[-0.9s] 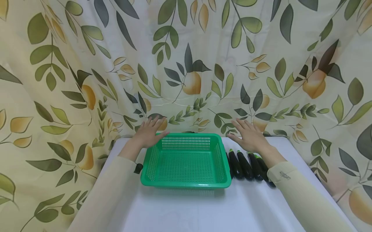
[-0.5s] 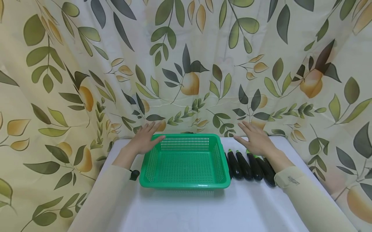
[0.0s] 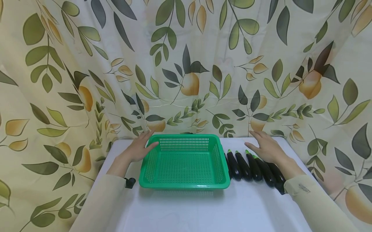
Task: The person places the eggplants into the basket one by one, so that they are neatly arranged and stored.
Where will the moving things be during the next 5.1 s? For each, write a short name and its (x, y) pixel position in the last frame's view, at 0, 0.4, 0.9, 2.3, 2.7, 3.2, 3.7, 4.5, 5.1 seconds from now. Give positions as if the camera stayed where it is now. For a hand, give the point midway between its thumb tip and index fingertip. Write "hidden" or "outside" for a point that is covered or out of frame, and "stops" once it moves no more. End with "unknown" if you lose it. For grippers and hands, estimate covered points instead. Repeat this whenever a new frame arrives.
dark purple eggplant with green stem: (277, 174) (277, 174) (277, 174) (277, 169) (274, 166) (258, 159) (244, 157) (230, 152) (222, 151)
left hand: (163, 136) (159, 141) (155, 147) (150, 156) (150, 156) (149, 160) (149, 161) unknown
right hand: (254, 137) (263, 148) (275, 159) (282, 163) (278, 160) (263, 153) (249, 150) (234, 146) (226, 146)

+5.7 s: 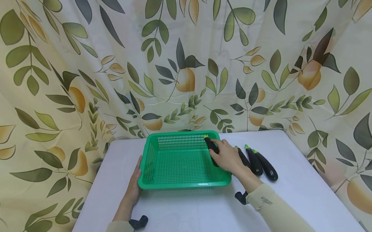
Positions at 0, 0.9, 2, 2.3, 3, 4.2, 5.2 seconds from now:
dark purple eggplant with green stem: (213, 151) (207, 156) (205, 160) (206, 160) (206, 159) (209, 165) (209, 165)
right hand: (217, 144) (209, 151) (208, 157) (208, 159) (210, 159) (221, 143) (252, 147)

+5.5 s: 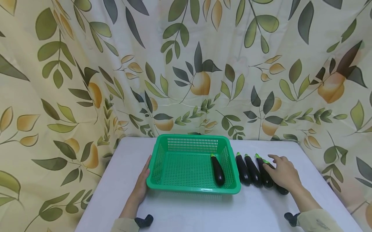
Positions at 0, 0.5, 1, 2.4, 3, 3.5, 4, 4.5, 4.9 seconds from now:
dark purple eggplant with green stem: (277, 179) (277, 179) (277, 179) (278, 177) (279, 175) (275, 171) (269, 168) (263, 166) (259, 164)
right hand: (273, 160) (283, 166) (285, 171) (285, 171) (286, 169) (282, 165) (276, 163) (270, 161) (264, 159)

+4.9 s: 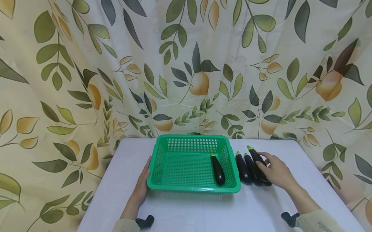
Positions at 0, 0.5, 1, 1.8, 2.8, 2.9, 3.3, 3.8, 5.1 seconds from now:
dark purple eggplant with green stem: (258, 163) (250, 160) (242, 156) (228, 156) (217, 157) (216, 157) (213, 159) (212, 160) (210, 166)
right hand: (263, 158) (255, 155) (249, 151) (233, 151) (223, 153) (222, 153) (219, 154) (217, 156) (216, 160)

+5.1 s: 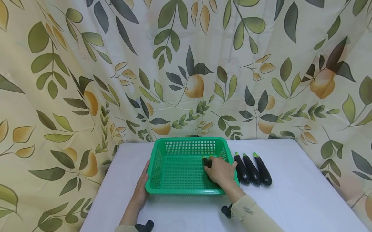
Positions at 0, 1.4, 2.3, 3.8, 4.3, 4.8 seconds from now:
right hand: (214, 162) (213, 168) (212, 163) (259, 162) (270, 164) (271, 167)

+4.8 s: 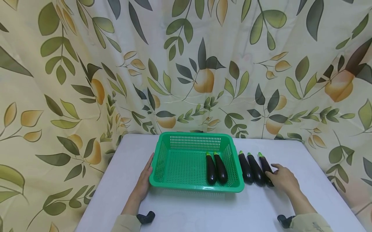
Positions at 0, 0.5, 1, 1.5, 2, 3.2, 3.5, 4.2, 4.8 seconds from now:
dark purple eggplant with green stem: (266, 169) (265, 169) (266, 169) (267, 167) (264, 161) (252, 153) (246, 151) (233, 152) (224, 152)
right hand: (277, 168) (275, 170) (276, 169) (277, 167) (274, 161) (261, 153) (255, 152) (242, 152) (232, 153)

